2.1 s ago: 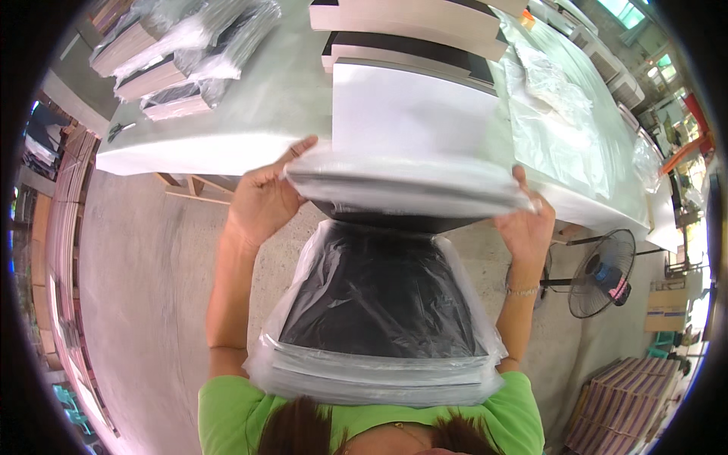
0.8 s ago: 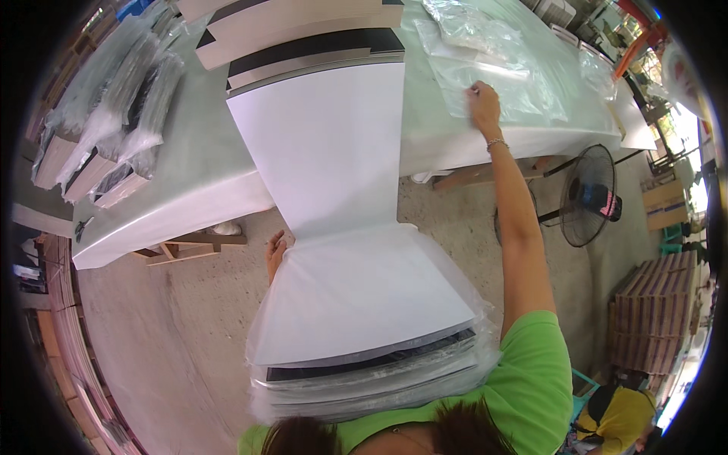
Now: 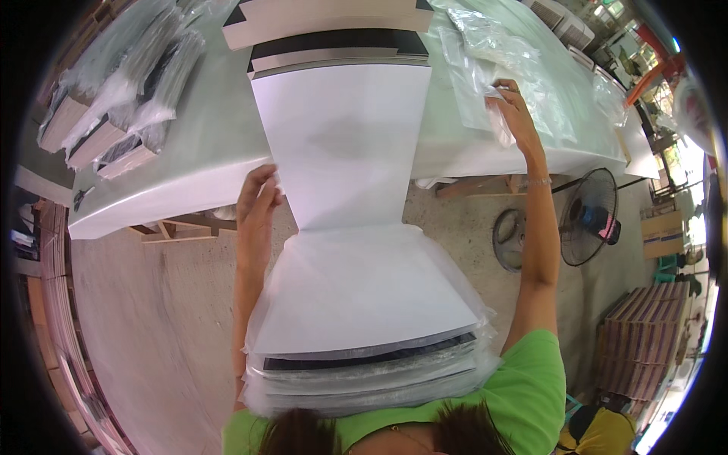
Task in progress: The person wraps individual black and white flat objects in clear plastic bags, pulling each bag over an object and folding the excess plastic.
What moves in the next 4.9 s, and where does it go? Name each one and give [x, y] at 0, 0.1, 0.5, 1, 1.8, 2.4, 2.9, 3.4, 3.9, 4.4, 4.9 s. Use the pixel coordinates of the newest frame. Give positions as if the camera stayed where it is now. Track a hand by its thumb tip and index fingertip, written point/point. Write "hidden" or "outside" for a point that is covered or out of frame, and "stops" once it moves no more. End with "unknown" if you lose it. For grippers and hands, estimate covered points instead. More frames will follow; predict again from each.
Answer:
clear plastic bag: [480, 91] [476, 132] [368, 171] [366, 168] [321, 190] [292, 182] [330, 200] [349, 207] [307, 206] [318, 223] [313, 226]
clear plastic bag: hidden hidden hidden hidden hidden hidden [475, 215] [435, 204] [399, 229] [410, 223] [397, 229]
left hand: [276, 184]/[279, 170] [316, 188]/[322, 169] [346, 198]/[331, 156] [315, 173]/[319, 171] [334, 183]/[340, 191] [340, 189]/[345, 183] [262, 175]/[270, 173] [355, 204]/[353, 214] [354, 210]/[352, 216] [334, 210]/[339, 215] [326, 211]/[333, 221]
right hand: [490, 98]/[485, 102] [471, 110]/[464, 117] [387, 141]/[392, 114] [408, 146]/[404, 108] [348, 201]/[347, 173] [362, 201]/[363, 187] [534, 227]/[528, 221] [407, 203]/[406, 170] [389, 214]/[360, 205] [374, 222]/[367, 212] [361, 225]/[357, 218]

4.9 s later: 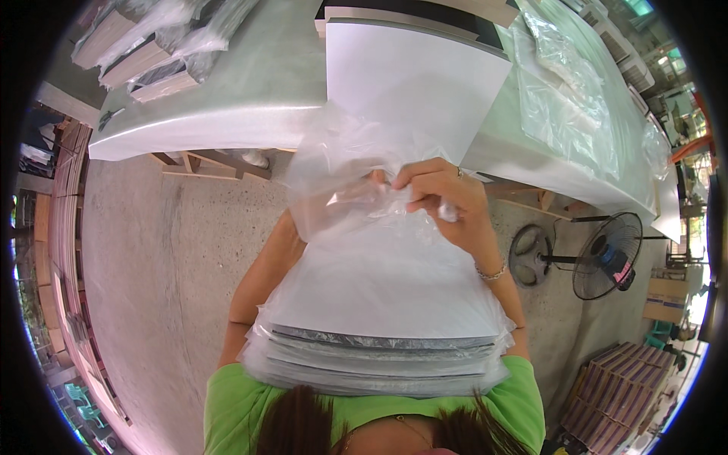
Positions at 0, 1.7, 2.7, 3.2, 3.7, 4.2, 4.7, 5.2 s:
black and white flat board: [409, 100] [409, 100] [408, 109] [415, 140] [382, 267] [388, 276] stops
clear plastic bag: [358, 188] [421, 214] [412, 106] [415, 140] [382, 269] [389, 282] stops
clear plastic bag: [449, 213] [489, 245] [459, 148] [491, 212] [474, 249] [501, 205] [471, 194] [439, 186]
left hand: [374, 177]/[376, 188] [338, 186]/[370, 187] [303, 69]/[334, 25] [286, 105]/[314, 72] [323, 198]/[329, 195] [452, 174]/[449, 169] [397, 125]/[396, 140] [415, 115]/[412, 116]
right hand: [412, 199]/[413, 191] [557, 174]/[526, 142] [522, 102]/[519, 66] [540, 141]/[525, 118] [456, 210]/[452, 210] [585, 146]/[529, 100] [478, 168]/[500, 109] [481, 142]/[477, 135]

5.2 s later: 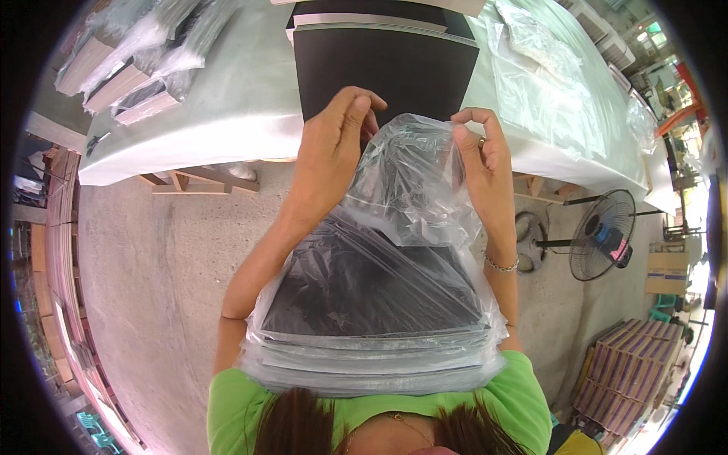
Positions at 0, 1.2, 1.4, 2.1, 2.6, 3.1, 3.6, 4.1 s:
clear plastic bag: [415, 180] [417, 190] [403, 199] [387, 209] [394, 200] [403, 171] [399, 172] [374, 168]
left hand: [384, 112]/[383, 113] [401, 167]/[399, 172] [405, 173]/[402, 181] [402, 171]/[401, 174] [389, 160]/[388, 165] [391, 152]/[382, 125] [322, 111]/[340, 115] [264, 101]/[303, 92]
right hand: [454, 132]/[450, 125] [422, 157]/[426, 130] [421, 159]/[422, 133] [420, 171]/[410, 156] [426, 171]/[428, 165] [446, 129]/[443, 133] [456, 183]/[453, 194] [444, 154]/[401, 160]

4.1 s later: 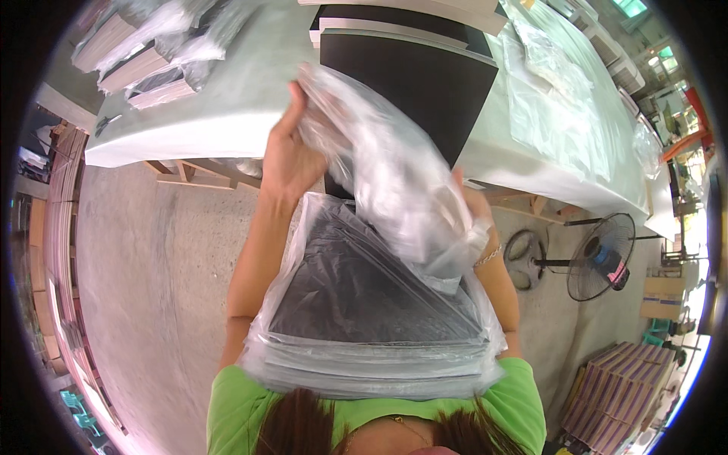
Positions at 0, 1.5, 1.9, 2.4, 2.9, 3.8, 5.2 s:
black and white flat board: [409, 97] [400, 125] [406, 148] [378, 272] [378, 263] [382, 275] [382, 275]
clear plastic bag: [398, 176] [436, 30] [434, 79] [379, 274] [380, 270] [382, 283] [382, 283]
clear plastic bag: hidden hidden hidden hidden [547, 119] [541, 107] [412, 148]
left hand: [289, 99]/[328, 95] [295, 80]/[323, 37] [277, 101]/[296, 71] [301, 230]/[308, 198] [320, 187]/[318, 176] [275, 165]/[277, 156] [369, 129]/[375, 137]
right hand: [459, 168]/[416, 171] [510, 101]/[507, 70] [540, 130]/[532, 107] [480, 239]/[480, 220] [444, 201]/[447, 192] [534, 110]/[539, 122] [454, 146]/[452, 100]

